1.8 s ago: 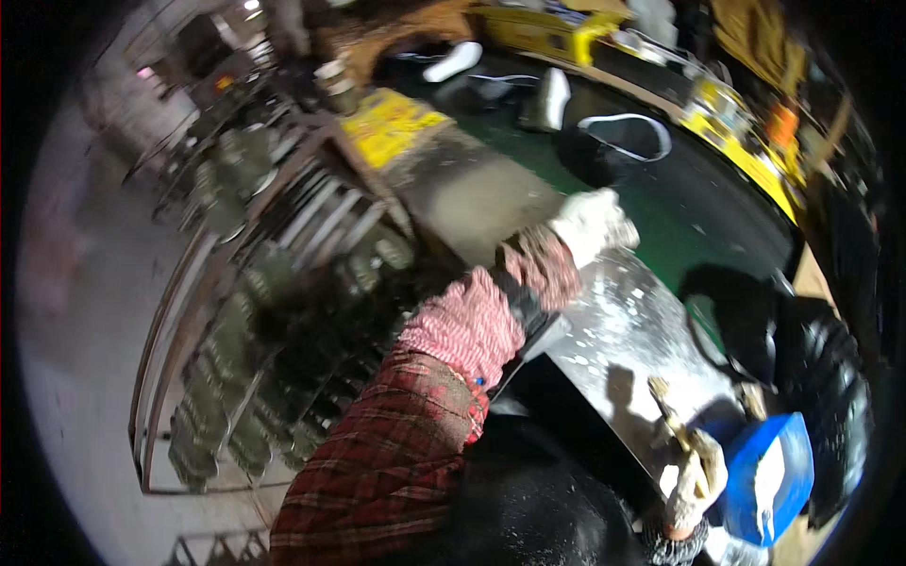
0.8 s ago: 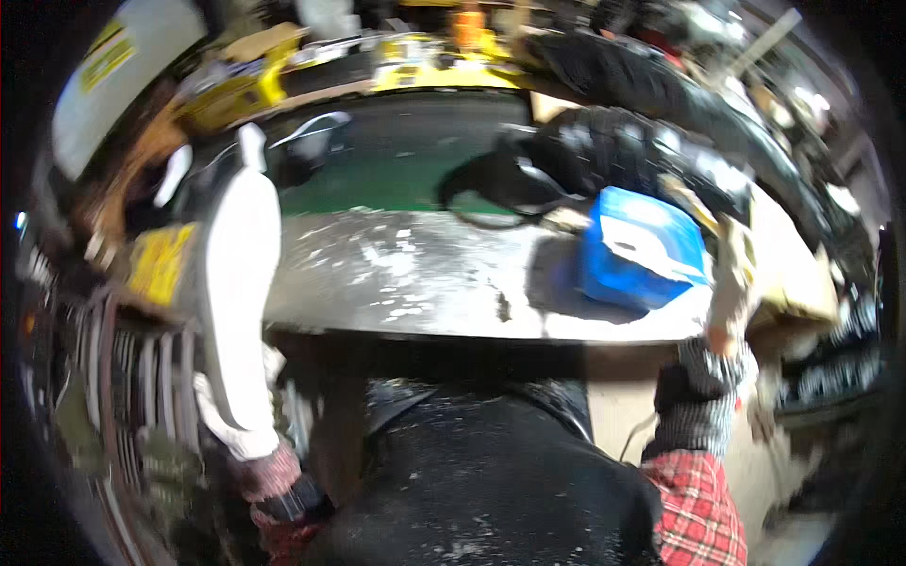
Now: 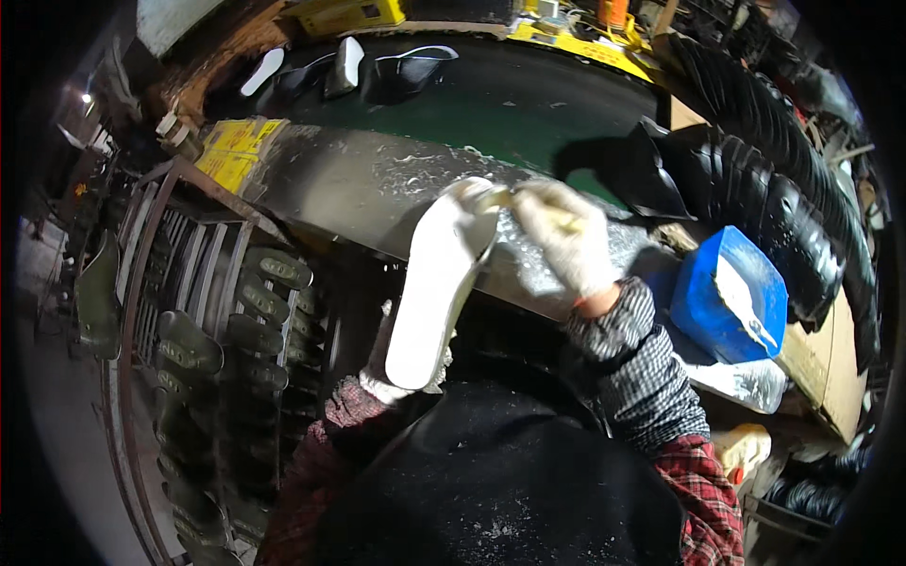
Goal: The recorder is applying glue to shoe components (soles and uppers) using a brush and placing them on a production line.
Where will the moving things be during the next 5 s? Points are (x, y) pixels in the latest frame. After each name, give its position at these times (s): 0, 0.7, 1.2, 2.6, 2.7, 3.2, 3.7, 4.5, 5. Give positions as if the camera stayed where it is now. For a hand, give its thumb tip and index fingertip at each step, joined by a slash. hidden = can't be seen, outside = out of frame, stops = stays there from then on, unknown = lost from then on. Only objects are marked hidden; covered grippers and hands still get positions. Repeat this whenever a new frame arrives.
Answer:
glue brush: (512, 201) (486, 271) (464, 337) (762, 355) (791, 342) (773, 327) (780, 353) (761, 369) (639, 215)
green shoe last with white sole: (439, 283) (456, 282) (452, 282) (410, 61) stops
black shoe upper: (633, 170) (633, 170) (633, 170) (596, 131) (560, 150) (517, 221) (451, 196) (499, 224) (485, 222)
left hand: (387, 302)/(443, 311) (396, 284)/(453, 293) (391, 310)/(439, 296) (540, 146)/(522, 135) (510, 189)/(496, 179) (482, 222)/(489, 176) (476, 198)/(473, 177) (509, 256)/(513, 242) (459, 255)/(459, 225)
right hand: (518, 226)/(518, 214) (491, 263)/(486, 269) (515, 331)/(509, 309) (749, 375)/(772, 355) (774, 365)/(793, 349) (776, 314)/(774, 322) (780, 349)/(783, 347) (763, 364)/(766, 359) (667, 230)/(658, 203)

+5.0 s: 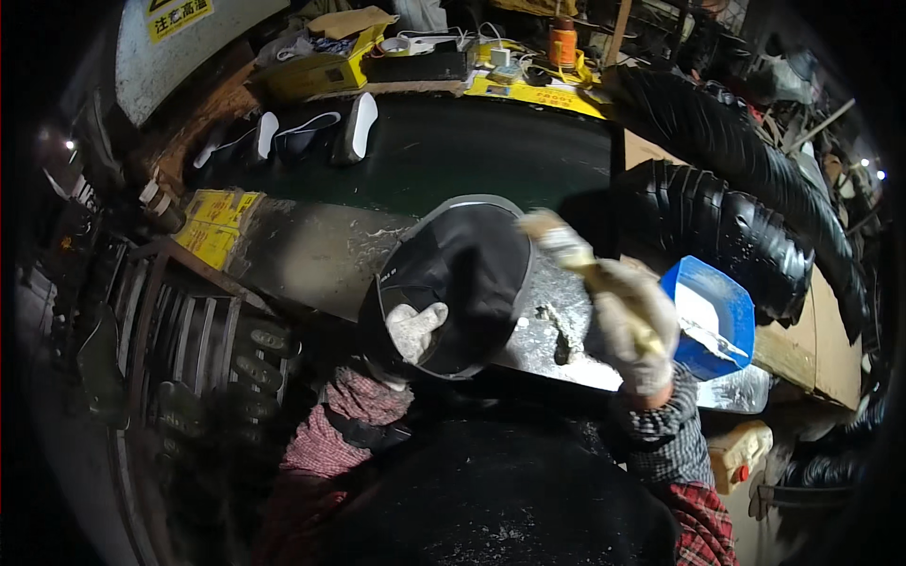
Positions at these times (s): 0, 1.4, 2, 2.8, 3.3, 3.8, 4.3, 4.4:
glue brush: (587, 272) (546, 393) (582, 323) (532, 338) (764, 295) (735, 344) (473, 274) (486, 319)
green shoe last with white sole: (102, 365) (102, 365) (102, 365) (101, 371) (293, 263) (375, 350) (420, 354) (423, 357)
black shoe upper: (450, 287) (455, 277) (388, 210) (348, 138) stops
left hand: (429, 321)/(427, 292) (447, 306)/(447, 303) (417, 246)/(405, 260) (94, 373)/(94, 368) (221, 342)/(265, 311) (353, 379)/(403, 398) (361, 374)/(414, 379) (361, 375)/(413, 375)
right hand: (614, 283)/(605, 256) (593, 396)/(587, 380) (610, 347)/(611, 336) (565, 351)/(562, 336) (783, 320)/(782, 309) (757, 346)/(753, 343) (486, 276)/(484, 275) (502, 314)/(496, 313)

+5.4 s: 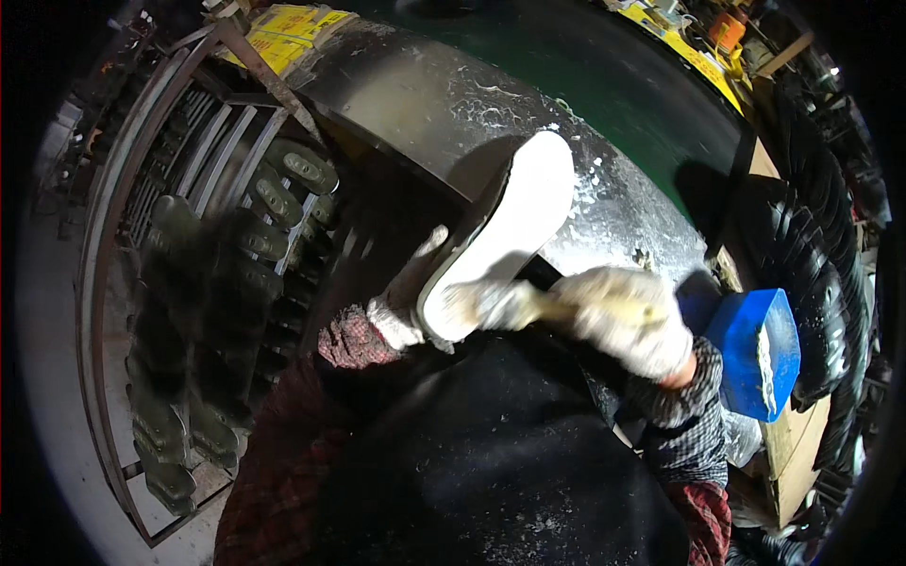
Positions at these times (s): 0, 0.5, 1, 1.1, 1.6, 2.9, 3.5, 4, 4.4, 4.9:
glue brush: (538, 304) (538, 261) (847, 443) (829, 449) (825, 400) (776, 375) (775, 322) (646, 219) (455, 205) (652, 327)
green shoe last with white sole: (498, 233) (456, 217) outside stops
black shoe upper: hidden hidden hidden hidden (696, 162) (483, 134) (462, 121) (462, 177) (540, 140) (513, 157)
nested stack of black shoe uppers: (790, 276) (790, 276) (790, 276) (790, 276) (790, 283) (753, 235) stops
left hand: (443, 227)/(501, 249) (394, 194)/(447, 201) (575, 71)/(592, 101) (650, 97)/(662, 130) (745, 164)/(746, 181) (461, 191)/(462, 183) (499, 159)/(504, 101) (484, 217)/(493, 214) (532, 231)/(541, 240) (523, 200)/(527, 204)
right hand: (616, 315)/(600, 292) (559, 321)/(546, 287) (829, 437)/(839, 432) (821, 428)/(827, 433) (822, 378)/(823, 384) (792, 376)/(787, 380) (778, 372)/(789, 347) (686, 223)/(674, 207) (491, 268)/(486, 197) (699, 334)/(695, 316)

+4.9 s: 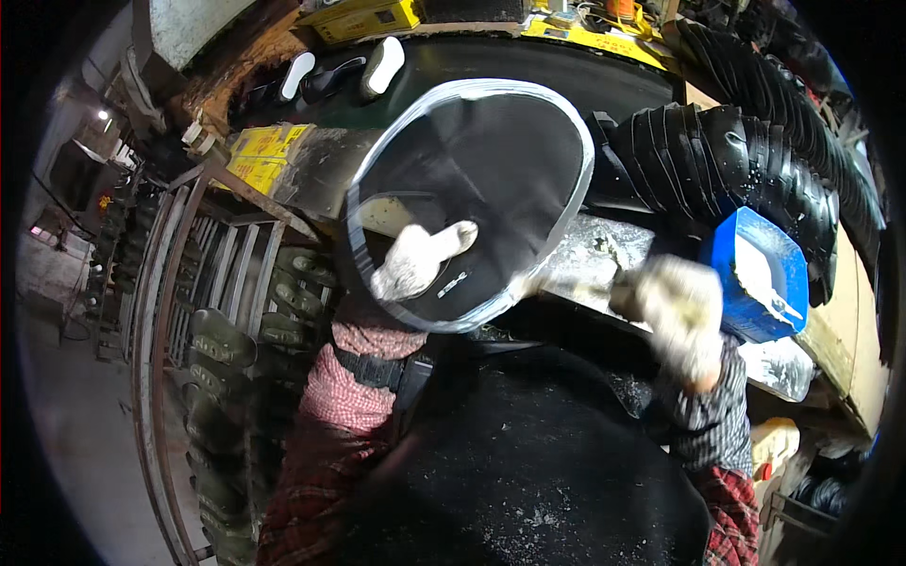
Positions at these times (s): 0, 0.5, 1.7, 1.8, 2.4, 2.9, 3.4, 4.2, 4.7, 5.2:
glue brush: (602, 294) (611, 266) (820, 236) (823, 285) (576, 263) (549, 176) (503, 342) (548, 236) (809, 328) (835, 295)
green shoe last with white sole: hidden hidden (329, 239) (406, 215) (468, 269) (485, 277) (473, 266) (451, 218) (442, 62) (442, 62)
black shoe upper: (470, 205) (456, 138) (417, 75) stops
black shoe upper: hidden hidden hidden hidden hidden hidden hidden (556, 150) (590, 155) (553, 202)
left hand: (468, 236)/(476, 238) (470, 189)/(473, 166) (267, 306)/(315, 273) (307, 271)/(365, 243) (409, 297)/(466, 309) (425, 292)/(482, 302) (426, 278)/(473, 288) (395, 231)/(435, 240) (553, 155)/(555, 156) (486, 247)/(481, 227)
right hand: (647, 283)/(642, 269) (636, 284)/(629, 272) (809, 271)/(816, 251) (822, 278)/(825, 271) (615, 268)/(610, 246) (563, 199)/(560, 198) (549, 331)/(535, 307) (577, 271)/(575, 233) (805, 362)/(834, 337) (841, 304)/(841, 296)

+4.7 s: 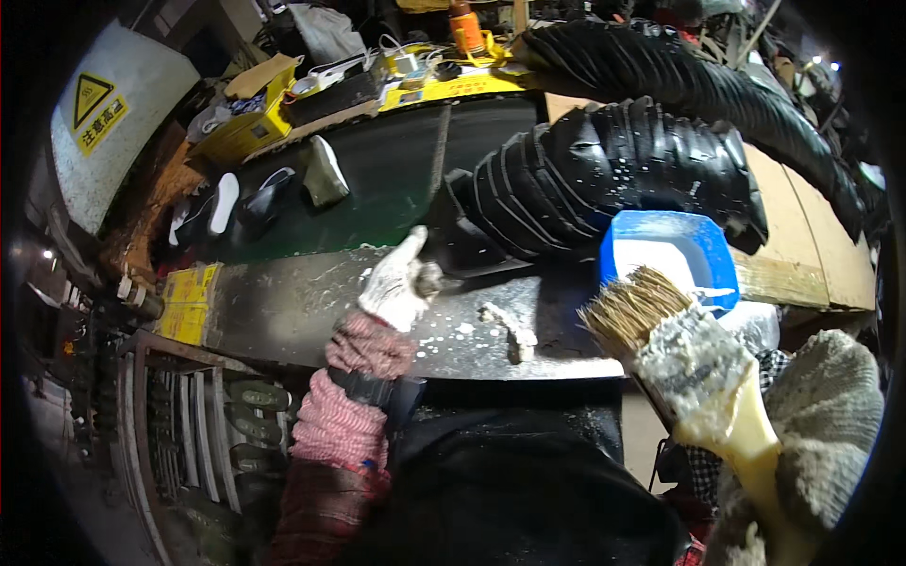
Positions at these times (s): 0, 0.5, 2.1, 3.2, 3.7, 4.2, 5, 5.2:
glue brush: (722, 403) (792, 285) (478, 312) (504, 313) (524, 340) (445, 381) (732, 289) (758, 290)
green shoe last with white sole: hidden hidden hidden hidden hidden (186, 504) (398, 345) (409, 366)
black shoe upper: (456, 233) (416, 312) (346, 328) (359, 346) (312, 168) stops
left hand: (440, 230)/(447, 228) (383, 353)/(379, 332) (369, 358)/(363, 331) (342, 359)/(346, 348) (343, 222)/(350, 212) (215, 497)/(205, 508) (320, 364)/(364, 342) (342, 391)/(386, 379)
right hand: (721, 443)/(763, 412) (802, 293)/(801, 281) (515, 303)/(509, 303) (535, 313)/(515, 318) (544, 361)/(550, 338) (470, 382)/(468, 368) (739, 265)/(746, 270) (778, 282)/(773, 289)

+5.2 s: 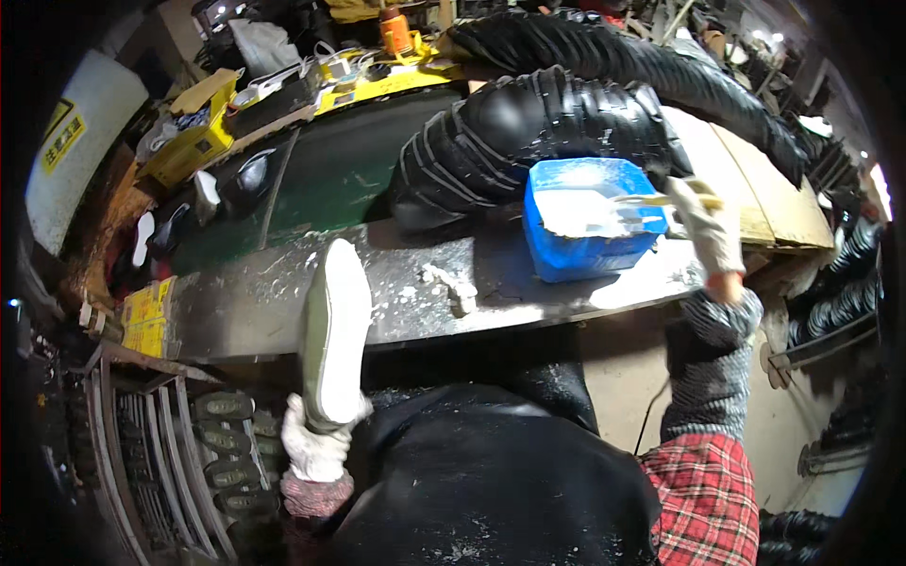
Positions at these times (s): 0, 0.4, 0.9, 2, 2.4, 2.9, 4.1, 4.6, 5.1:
glue brush: (651, 201) (365, 319) (317, 243) (314, 359) (426, 276) (629, 197) (283, 254) (449, 288) (439, 312)
green shoe last with white sole: (335, 333) (346, 360) (372, 354) (335, 318) (248, 184) stops
black shoe upper: hidden hidden hidden hidden (412, 208) (295, 292) (325, 323) (331, 290) (309, 319)
left hand: (285, 390)/(324, 371) (296, 396)/(338, 384) (303, 389)/(347, 375) (264, 344)/(309, 321) (367, 211)/(381, 226) (234, 323)/(265, 303) (315, 328)/(312, 312) (297, 304)/(306, 308) (306, 349)/(307, 327)
right hand: (668, 187)/(668, 197) (388, 332)/(378, 309) (317, 232)/(326, 238) (345, 386)/(327, 370) (460, 319)/(443, 286) (628, 185)/(643, 193) (297, 277)/(290, 252) (465, 292)/(461, 279) (462, 295)/(460, 300)

